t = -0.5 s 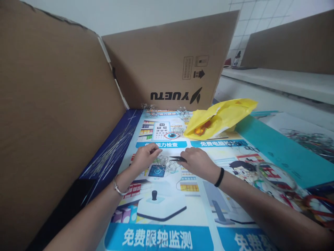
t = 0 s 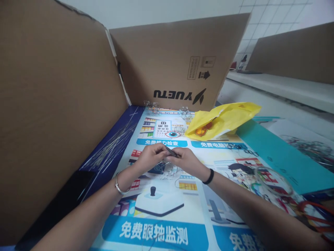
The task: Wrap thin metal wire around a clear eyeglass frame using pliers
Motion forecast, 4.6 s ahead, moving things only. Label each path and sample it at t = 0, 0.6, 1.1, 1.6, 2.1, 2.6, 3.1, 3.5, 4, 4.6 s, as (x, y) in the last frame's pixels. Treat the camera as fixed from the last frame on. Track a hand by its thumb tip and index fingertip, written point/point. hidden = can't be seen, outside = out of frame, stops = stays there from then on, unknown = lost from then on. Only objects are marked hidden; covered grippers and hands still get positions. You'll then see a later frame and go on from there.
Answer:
small snips with black blades and yellow handles: (176, 155) (187, 150) (189, 151) (187, 151) (187, 150) (186, 153) (184, 157) (183, 158) (186, 154) (184, 157)
thin silver wire craft piece: (168, 167) (174, 161) (173, 161) (169, 160) (170, 159) (169, 160) (165, 163) (166, 164) (167, 160) (165, 160)
left hand: (168, 152)/(167, 156) (162, 149)/(166, 157) (166, 164)/(163, 168) (158, 156)/(157, 158) (157, 156)/(156, 155) (156, 158)/(156, 157) (156, 159)/(156, 158) (163, 167)/(161, 157) (161, 165)/(159, 153) (162, 166)/(160, 156)
right hand: (168, 158)/(172, 161) (178, 150)/(180, 151) (180, 150)/(182, 153) (178, 152)/(179, 155) (179, 151)/(180, 155) (177, 153)/(178, 155) (174, 158)/(176, 159) (174, 158)/(175, 159) (176, 154)/(178, 157) (174, 157)/(175, 160)

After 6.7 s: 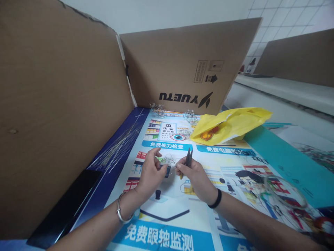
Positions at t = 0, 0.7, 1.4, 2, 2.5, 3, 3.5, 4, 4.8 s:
left hand: (164, 164)/(161, 149) (158, 157)/(156, 153) (156, 156)/(156, 153) (158, 159)/(157, 152) (163, 166)/(160, 151) (163, 163)/(158, 151) (162, 161)/(157, 151) (161, 156)/(160, 159) (165, 162)/(160, 158)

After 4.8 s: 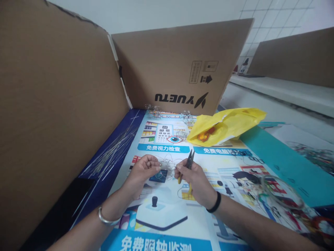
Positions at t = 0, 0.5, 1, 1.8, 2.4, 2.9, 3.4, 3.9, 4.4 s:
small snips with black blades and yellow handles: (189, 165) (185, 170) (187, 166) (189, 166) (188, 167) (184, 168) (186, 156) stops
thin silver wire craft piece: (168, 167) (164, 169) (166, 166) (168, 167) (167, 169) (165, 166) (168, 160) stops
left hand: (160, 168)/(156, 163) (155, 166)/(154, 165) (159, 166)/(157, 159) (161, 170)/(158, 161) (160, 167)/(157, 166) (158, 164)/(158, 162) (162, 154)/(164, 147) (165, 155)/(164, 145) (165, 156)/(165, 145)
right hand: (178, 166)/(180, 169) (174, 171)/(177, 173) (177, 167)/(179, 170) (179, 166)/(182, 168) (178, 167)/(181, 169) (173, 169)/(177, 170) (175, 157)/(179, 158) stops

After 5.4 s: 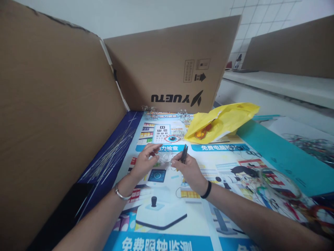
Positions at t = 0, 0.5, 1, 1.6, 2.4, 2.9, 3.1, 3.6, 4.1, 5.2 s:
small snips with black blades and yellow handles: (183, 158) (183, 159) (184, 159) (185, 158) (186, 158) (187, 152) (186, 151) (181, 150) (180, 150) (188, 184)
thin silver wire craft piece: (165, 158) (166, 157) (165, 158) (166, 157) (167, 159) (168, 161) (168, 161) (169, 161) (171, 161) (172, 169)
left hand: (158, 156)/(163, 145) (160, 155)/(161, 145) (159, 152)/(161, 149) (160, 159)/(160, 152) (162, 161)/(158, 156) (160, 155)/(159, 155) (161, 154)/(159, 155) (158, 149)/(160, 154) (169, 150)/(169, 150) (167, 154)/(166, 156)
right hand: (172, 160)/(175, 160) (171, 160)/(175, 160) (172, 160)/(175, 160) (174, 158)/(177, 160) (175, 159)/(178, 160) (176, 155)/(180, 155) (177, 154)/(180, 154) (177, 155)/(177, 157) (175, 155)/(175, 157) (192, 178)/(194, 183)

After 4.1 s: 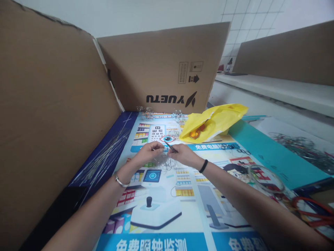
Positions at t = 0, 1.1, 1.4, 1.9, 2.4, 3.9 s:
small snips with black blades and yellow handles: (174, 150) (182, 183) (182, 183) (178, 154) (175, 148) (173, 158)
thin silver wire craft piece: (165, 161) (166, 169) (167, 169) (166, 167) (165, 166) (166, 171)
left hand: (164, 150)/(164, 150) (162, 154)/(160, 156) (161, 153)/(161, 157) (161, 152)/(160, 157) (157, 143)/(161, 147) (162, 149)/(166, 148)
right hand: (170, 155)/(170, 157) (186, 177)/(188, 181) (189, 179)/(190, 184) (182, 154)/(183, 157) (179, 149)/(179, 151) (166, 157)/(171, 164)

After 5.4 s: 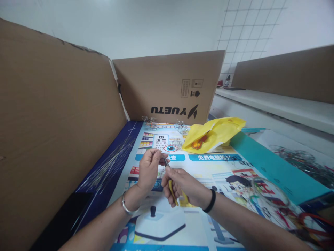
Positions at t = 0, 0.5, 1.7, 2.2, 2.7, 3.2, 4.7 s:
small snips with black blades and yellow handles: (170, 174) (173, 170) (171, 170) (172, 171) (172, 172) (174, 169) (171, 172)
thin silver wire craft piece: (161, 174) (163, 175) (162, 176) (163, 178) (164, 180) (168, 181) (165, 178)
right hand: (167, 166)/(164, 184) (167, 168)/(168, 178) (167, 167)/(167, 180) (165, 172)/(169, 184) (167, 175)/(173, 186) (171, 171)/(174, 173) (166, 174)/(173, 185)

